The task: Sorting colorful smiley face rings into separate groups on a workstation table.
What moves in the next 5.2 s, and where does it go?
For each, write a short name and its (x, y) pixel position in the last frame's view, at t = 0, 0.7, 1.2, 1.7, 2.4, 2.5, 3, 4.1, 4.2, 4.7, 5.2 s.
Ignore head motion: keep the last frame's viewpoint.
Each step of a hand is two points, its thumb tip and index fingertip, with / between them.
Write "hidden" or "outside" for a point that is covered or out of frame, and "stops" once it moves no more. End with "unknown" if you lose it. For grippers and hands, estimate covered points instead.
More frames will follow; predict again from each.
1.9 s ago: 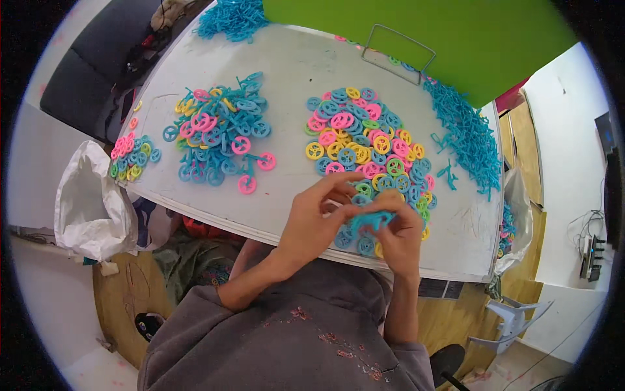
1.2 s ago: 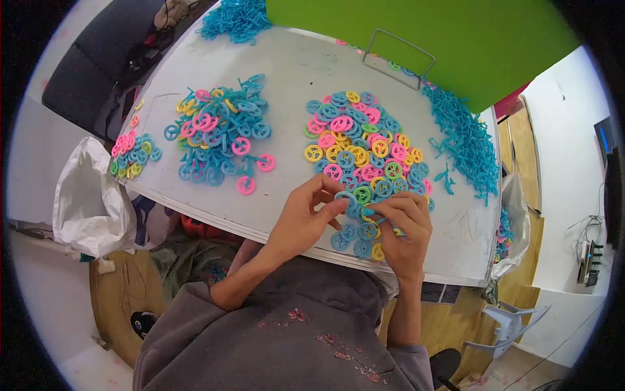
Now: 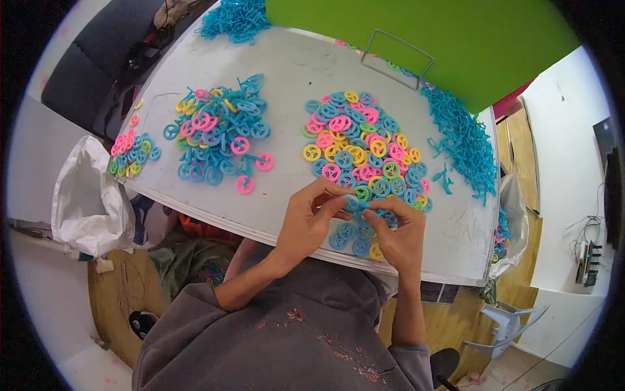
teal plastic toy bike frame: (367, 207) (374, 204) (250, 156) (286, 155) stops
blue plastic wheel: (352, 203) (355, 197) (313, 171) (271, 147) stops
teal plastic toy bike frame: (443, 178) (443, 178) (443, 178) (410, 205) (416, 218) (408, 215) (392, 215) (369, 224) (370, 223) (370, 216) (360, 218)
blue plastic wheel: hidden hidden hidden hidden (345, 227) (342, 224) (335, 208) (344, 215) (346, 215) (354, 206) (355, 206)
left hand: (341, 197)/(350, 193) (353, 203)/(353, 179) (233, 154)/(238, 136) (354, 210)/(363, 193) (342, 226)/(348, 212) (338, 225)/(343, 213) (333, 219)/(343, 201) (339, 215)/(343, 204) (339, 214)/(343, 206) (342, 206)/(355, 190) (342, 206)/(356, 192)
right hand: (367, 213)/(369, 206) (385, 214)/(382, 200) (458, 181)/(465, 173) (404, 214)/(411, 207) (402, 219)/(403, 208) (398, 215)/(402, 204) (382, 218)/(387, 209) (359, 228)/(364, 219) (358, 227)/(364, 219) (366, 218)/(376, 202) (359, 217)/(365, 210)

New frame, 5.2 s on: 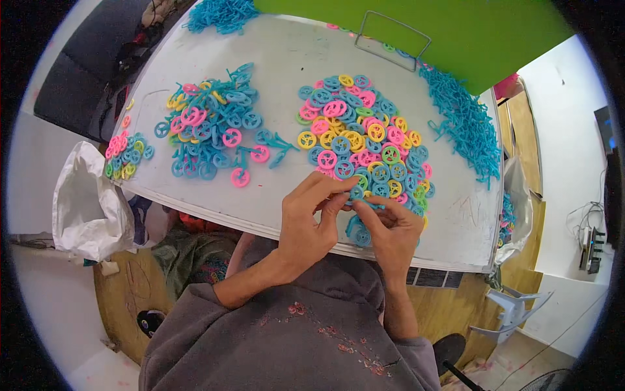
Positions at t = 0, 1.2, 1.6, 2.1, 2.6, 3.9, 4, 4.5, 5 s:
teal plastic toy bike frame: (359, 207) (264, 153) (329, 210) (335, 206) (371, 198) (373, 190) (391, 185) (394, 185) (395, 188)
blue plastic wheel: (353, 195) (249, 147) (330, 189) (342, 200) (362, 186) (361, 183) (380, 175) stops
left hand: (340, 195)/(354, 180) (240, 143)/(250, 136) (326, 180)/(335, 175) (331, 183)/(340, 179) (315, 179)/(324, 164) (332, 164)/(339, 159) (327, 165)/(325, 154) (353, 208)/(360, 195) (343, 188)/(351, 177)
right hand: (359, 206)/(365, 198) (368, 240)/(375, 231) (338, 222)/(341, 195) (333, 216)/(347, 198) (383, 198)/(395, 191) (377, 191)/(367, 183) (382, 191)/(375, 181) (404, 187)/(387, 185) (390, 192)/(388, 180)

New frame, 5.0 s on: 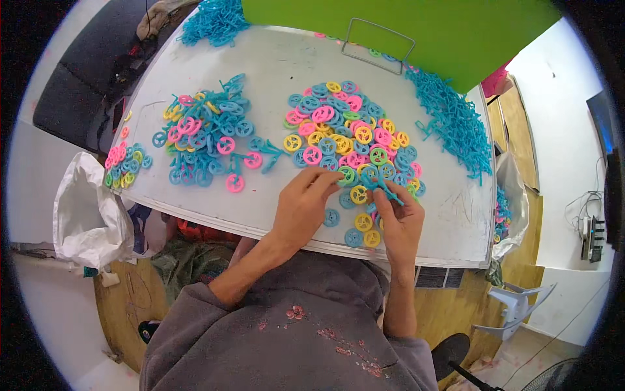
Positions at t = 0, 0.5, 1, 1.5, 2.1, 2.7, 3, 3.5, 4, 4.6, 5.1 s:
teal plastic toy bike frame: (272, 152) (272, 152) (272, 152) (272, 152) (272, 152) (272, 152) (272, 152) (272, 152) (262, 155) (245, 157) (245, 157)
teal plastic toy bike frame: (384, 188) (371, 201) (360, 209) (374, 195) (370, 191) (366, 194) (363, 198) (243, 150) hidden hidden hidden
blue plastic wheel: hidden (338, 190) (338, 195) (352, 189) (347, 187) (343, 184) (337, 191) (223, 144) hidden hidden hidden
left hand: (333, 190)/(340, 179) (337, 189)/(340, 180) (339, 196)/(341, 187) (344, 185)/(357, 179) (335, 179)/(352, 173) (333, 183)/(342, 170) (334, 196)/(341, 182) (231, 143)/(230, 126) (268, 190)/(271, 176) (253, 190)/(258, 172) (255, 193)/(260, 179)
right hand: (378, 191)/(376, 180) (366, 206)/(368, 195) (362, 213)/(360, 201) (360, 201)/(363, 194) (359, 191)/(352, 187) (361, 192)/(366, 185) (360, 199)/(363, 189) (304, 227)/(303, 196) (323, 196)/(321, 172) (388, 138)/(391, 118) (447, 117)/(450, 112)

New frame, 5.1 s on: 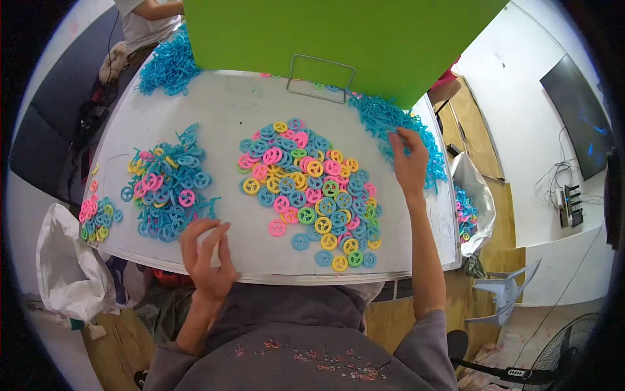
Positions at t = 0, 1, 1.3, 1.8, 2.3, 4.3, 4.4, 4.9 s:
teal plastic toy bike frame: (394, 136) (310, 215) (310, 222) (325, 243) (315, 232) hidden (312, 219) (295, 228)
pink plastic wheel: (277, 228) hidden hidden hidden (270, 229) (291, 219) (288, 215) (285, 219)
left hand: (220, 237)/(223, 225) (302, 224)/(306, 212) (295, 224)/(303, 215) (302, 246)/(305, 240) (269, 228)/(264, 225) (289, 219)/(287, 211) (289, 216)/(290, 206) (279, 213)/(286, 205)
right hand: (393, 136)/(396, 130) (313, 223)/(313, 203) (309, 227)/(313, 210) (327, 243)/(321, 235) (308, 233)/(310, 221) (305, 219)/(313, 202) (306, 222)/(319, 197) (299, 232)/(301, 223)

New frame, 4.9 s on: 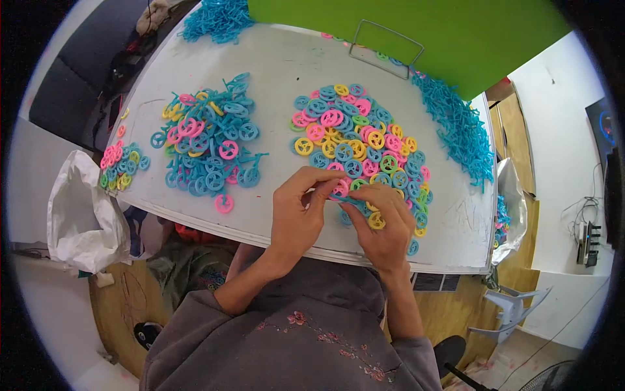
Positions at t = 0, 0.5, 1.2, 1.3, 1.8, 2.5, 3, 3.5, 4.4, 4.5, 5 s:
teal plastic toy bike frame: (347, 200) (349, 197) (342, 204) (342, 205) (348, 192) (347, 197) (346, 197) (357, 202) (376, 209) (386, 202) (380, 199)
pink plastic wheel: (339, 189) (342, 184) (339, 181) (340, 182) (339, 186) (330, 219) (335, 217) (336, 201) (364, 201) (371, 202) hidden
pink plastic wheel: hidden hidden hidden hidden hidden hidden hidden hidden (333, 169) (333, 170) (342, 181)
left hand: (333, 181)/(341, 174) (333, 180)/(340, 170) (331, 179)/(337, 169) (332, 181)/(336, 171) (331, 181)/(333, 174) (330, 214)/(327, 201) (332, 220)/(332, 202) (340, 205)/(343, 187) (360, 207)/(363, 199) (331, 179)/(327, 163) (334, 176)/(341, 168)
right hand: (349, 205)/(355, 196) (352, 198)/(357, 191) (347, 193)/(357, 188) (348, 193)/(355, 189) (355, 193)/(356, 192) (352, 226)/(346, 222) (355, 226)/(351, 217) (356, 217)/(354, 203) (371, 212)/(371, 188) (376, 207)/(378, 189) (371, 202)/(376, 188)

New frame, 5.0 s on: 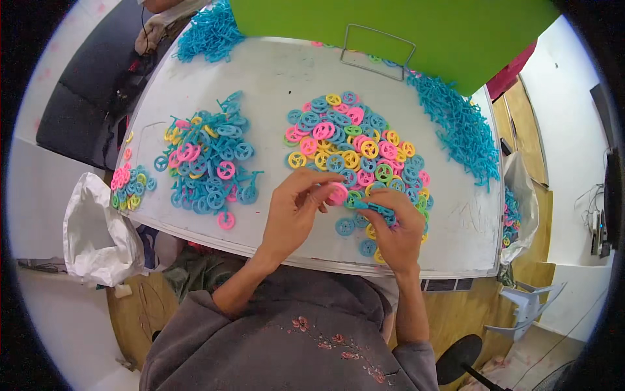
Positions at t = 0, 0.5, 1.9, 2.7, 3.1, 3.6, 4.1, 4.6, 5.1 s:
teal plastic toy bike frame: (377, 209) (369, 213) (376, 196) (202, 183) hidden hidden hidden hidden hidden
teal plastic toy bike frame: hidden hidden hidden hidden (458, 151) (456, 164) (398, 187) (374, 199) (376, 193)
pink plastic wheel: hidden hidden hidden hidden hidden hidden (314, 146) (343, 186) (350, 187)
left hand: (328, 189)/(335, 181) (333, 199)/(336, 193) (348, 194)/(350, 186) (213, 168)/(205, 158) (230, 183)/(228, 175) (297, 169)/(293, 148) (312, 155)/(311, 141) (343, 181)/(345, 177) (346, 188)/(350, 178)
right hand: (368, 212)/(371, 199) (366, 218)/(364, 206) (368, 198)/(372, 193) (398, 185)/(400, 167) (457, 155)/(463, 144) (474, 153)/(461, 149) (381, 186)/(388, 178) (374, 203)/(369, 191) (362, 199)/(367, 190)

